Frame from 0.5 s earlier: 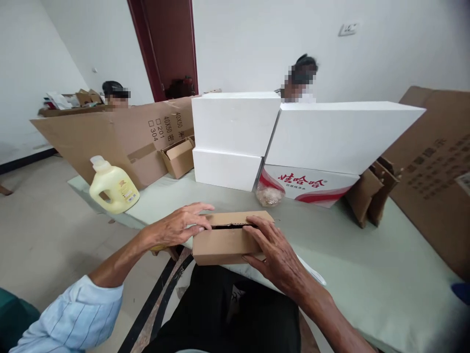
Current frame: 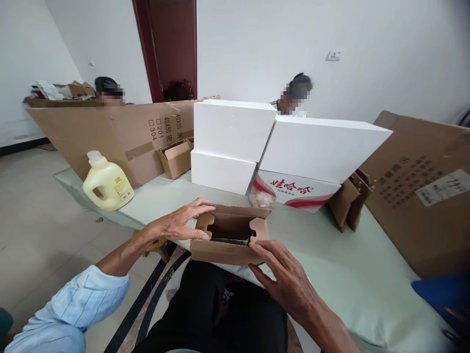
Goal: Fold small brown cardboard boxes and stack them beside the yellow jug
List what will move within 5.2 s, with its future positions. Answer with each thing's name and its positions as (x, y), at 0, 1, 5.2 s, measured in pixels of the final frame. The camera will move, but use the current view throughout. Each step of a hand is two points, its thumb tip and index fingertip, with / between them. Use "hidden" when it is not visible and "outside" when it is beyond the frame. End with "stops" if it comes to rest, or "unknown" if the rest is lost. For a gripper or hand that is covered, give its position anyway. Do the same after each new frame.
small brown cardboard box: (229, 236) (249, 238) (384, 196)
small brown cardboard box: (177, 159) (177, 159) (176, 190)
left hand: (209, 236)/(220, 210) (205, 240)/(199, 210) (159, 195)/(153, 201)
right hand: (255, 258)/(248, 246) (267, 248)/(277, 229) unknown

